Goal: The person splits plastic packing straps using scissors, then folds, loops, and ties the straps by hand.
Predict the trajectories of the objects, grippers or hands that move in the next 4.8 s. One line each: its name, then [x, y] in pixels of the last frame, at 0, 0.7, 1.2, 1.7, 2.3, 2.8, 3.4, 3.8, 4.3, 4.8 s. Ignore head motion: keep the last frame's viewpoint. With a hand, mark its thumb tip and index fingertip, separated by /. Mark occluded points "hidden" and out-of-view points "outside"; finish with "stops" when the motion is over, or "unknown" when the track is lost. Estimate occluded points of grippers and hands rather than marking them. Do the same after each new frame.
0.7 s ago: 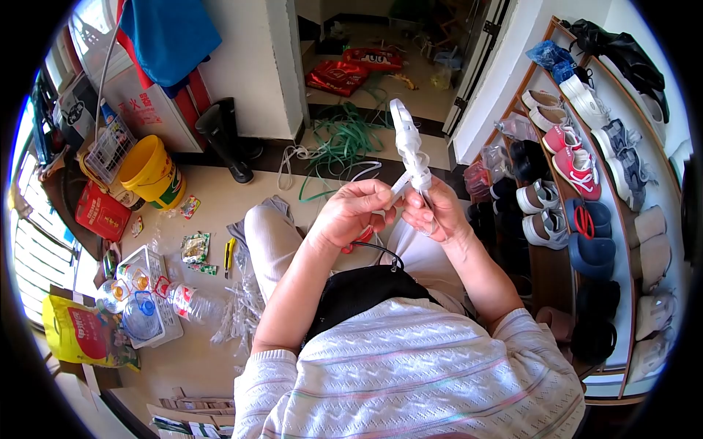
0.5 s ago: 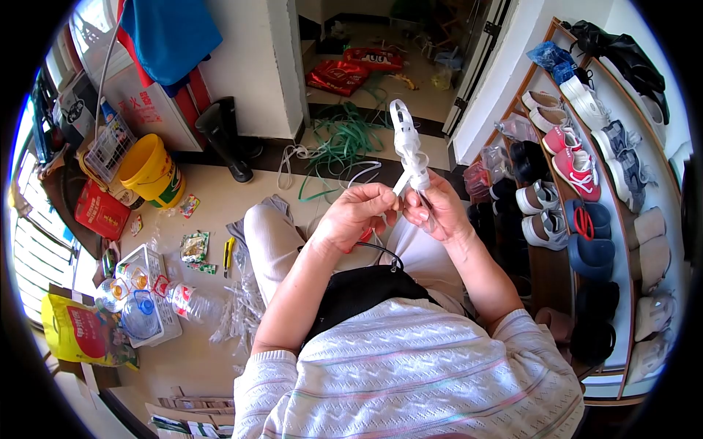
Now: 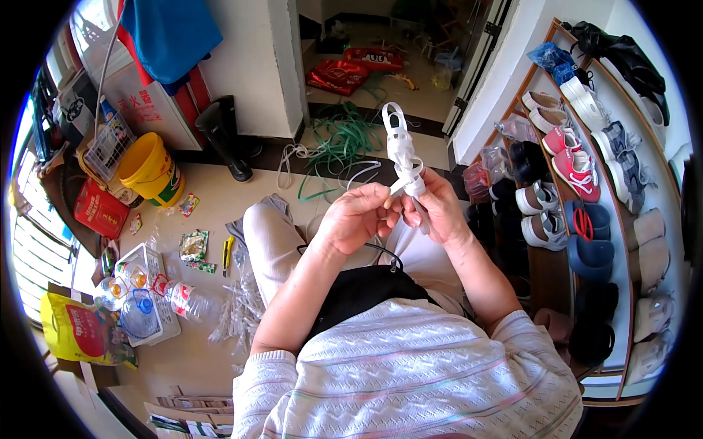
bundle of white plastic strap: [404, 160] [403, 161] [399, 166] [394, 168] [391, 173] [392, 176] [392, 174] [384, 178] [368, 185] [357, 183]
left hand: [380, 188]/[386, 200] [381, 184]/[387, 201] [389, 191]/[393, 203] [375, 184]/[382, 200] [383, 192]/[390, 203] [378, 191]/[380, 197] [379, 189]/[383, 192] [378, 196]/[377, 194] [375, 188]/[380, 182] [368, 184]/[364, 186]
right hand: [417, 182]/[408, 183] [415, 185]/[410, 184] [409, 189]/[406, 189] [408, 190]/[406, 191] [402, 192]/[404, 194] [400, 195]/[403, 197] [400, 197]/[401, 198] [395, 202]/[396, 203] [385, 207]/[387, 203] [413, 204]/[404, 193]

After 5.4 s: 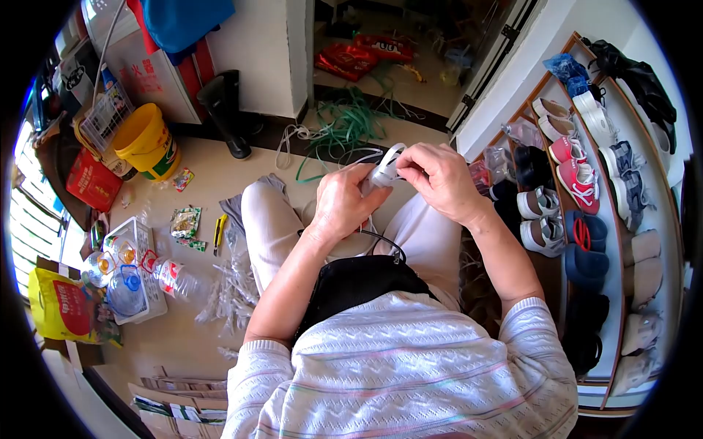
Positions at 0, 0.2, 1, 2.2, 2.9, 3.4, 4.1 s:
bundle of white plastic strap: [378, 177] [371, 177] [212, 237] hidden hidden hidden hidden
long white plastic strap: [376, 154] [376, 154] [376, 154] [348, 171] [304, 76] [335, 90] [350, 78]
left hand: [387, 190]/[378, 175] [378, 191]/[369, 176] [201, 217]/[193, 218] [318, 145]/[318, 141] [343, 119]/[345, 120] [349, 126]/[349, 125] [372, 122]/[380, 135]
right hand: [404, 168]/[406, 162] [411, 152]/[415, 149] [419, 162]/[420, 162] [365, 199]/[364, 198] [357, 86]/[350, 83] [380, 105]/[379, 99] [389, 100]/[381, 103]

